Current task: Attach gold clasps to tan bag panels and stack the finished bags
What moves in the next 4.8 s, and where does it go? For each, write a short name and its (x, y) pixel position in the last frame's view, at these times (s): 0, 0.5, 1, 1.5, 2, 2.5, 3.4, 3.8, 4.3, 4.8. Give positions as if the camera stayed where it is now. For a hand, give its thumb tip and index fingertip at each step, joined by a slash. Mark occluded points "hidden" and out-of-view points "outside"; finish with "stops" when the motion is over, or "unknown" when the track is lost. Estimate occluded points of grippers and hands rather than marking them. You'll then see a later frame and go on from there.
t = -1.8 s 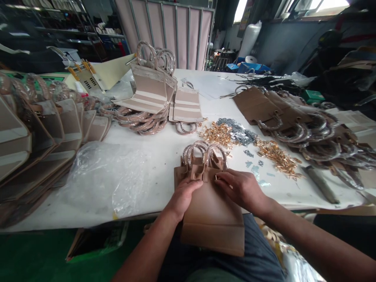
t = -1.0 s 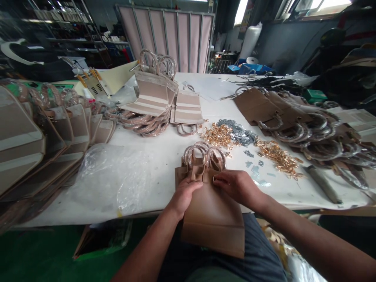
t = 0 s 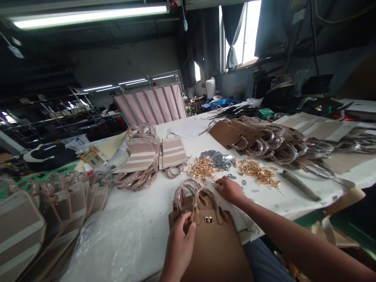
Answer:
tan bag panel with handles: (211, 244) (213, 237) (215, 256) (208, 245) (211, 246) (203, 254) (200, 252) (202, 251) (201, 248) (210, 233)
gold twist clasp: (208, 219) (207, 219) (208, 225) (198, 214) (200, 215) hidden hidden hidden hidden hidden
small gold pronged fitting: hidden hidden hidden hidden hidden (187, 224) (186, 223) (184, 223) (181, 218) (185, 216)
left hand: (194, 222)/(193, 214) (198, 214)/(192, 223) (185, 215)/(190, 217) (175, 215)/(176, 213) (176, 217)/(178, 214) (176, 219)/(178, 217) (177, 223)/(179, 216) (180, 221)/(181, 216) (178, 218)/(178, 213) (179, 213)/(176, 209)
right hand: (217, 185)/(216, 184) (235, 173)/(234, 173) (242, 175)/(242, 177) (240, 180)/(246, 182) (241, 174)/(240, 170) (188, 229)/(189, 229) (187, 226)/(186, 223) (187, 225)/(184, 227) (185, 221)/(185, 225) (185, 224)/(184, 222)

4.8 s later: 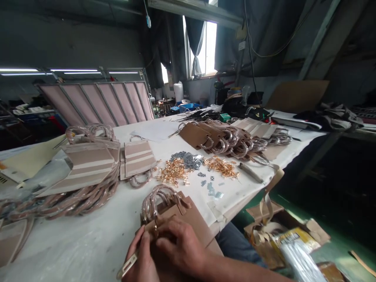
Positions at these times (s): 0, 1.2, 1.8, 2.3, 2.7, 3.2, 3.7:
tan bag panel with handles: (185, 239) (189, 247) (191, 251) (190, 249) (189, 248) (192, 246) (192, 245)
small gold pronged fitting: hidden (219, 204) (196, 218) (197, 210) (197, 213) (204, 206) (204, 203)
left hand: (148, 228)/(145, 224) (195, 208)/(199, 206) (212, 204)/(207, 198) (193, 211)/(191, 205) (195, 199)/(196, 202) (196, 203)/(193, 203) (194, 211)/(193, 199)
right hand: (157, 239)/(155, 236) (222, 204)/(222, 204) (200, 221)/(200, 225) (199, 208)/(199, 212) (200, 216)/(198, 217) (205, 203)/(206, 206) (209, 207)/(207, 207)

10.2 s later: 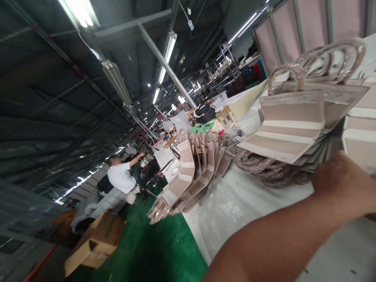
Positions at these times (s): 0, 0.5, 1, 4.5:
tan bag panel with handles: (362, 129) outside outside outside
left hand: outside/(350, 163) outside outside/(364, 144) unknown

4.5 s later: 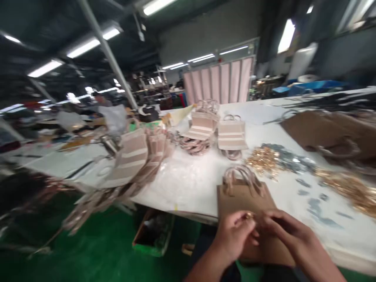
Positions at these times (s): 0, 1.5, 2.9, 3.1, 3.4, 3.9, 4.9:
gold twist clasp: (250, 215) (260, 225) (261, 203) (261, 203) (262, 201) (254, 190) (249, 190)
left hand: (263, 221)/(263, 221) (259, 227)/(261, 222) (238, 205)/(229, 189) (235, 196)/(222, 180) (247, 191)/(245, 188) (238, 187)/(243, 190) (238, 188)/(242, 189)
right hand: (268, 220)/(265, 216) (264, 229)/(260, 232) (262, 205)/(259, 203) (260, 204)/(258, 203) (265, 206)/(262, 204) (258, 192)/(251, 190) (253, 192)/(248, 193)

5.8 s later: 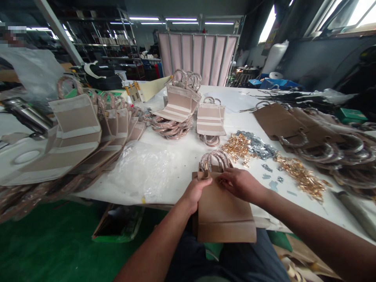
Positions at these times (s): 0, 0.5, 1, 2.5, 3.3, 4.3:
small gold pronged fitting: hidden hidden hidden hidden (314, 195) (209, 185)
left hand: (214, 179)/(216, 179) (214, 179)/(217, 179) (214, 179)/(217, 179) (216, 176)/(206, 166) (219, 177)/(208, 183) (197, 179)/(197, 175)
right hand: (223, 181)/(220, 182) (224, 182)/(223, 188) (221, 182)/(222, 183) (286, 183)/(281, 178) (310, 198)/(313, 196) (210, 190)/(209, 184)

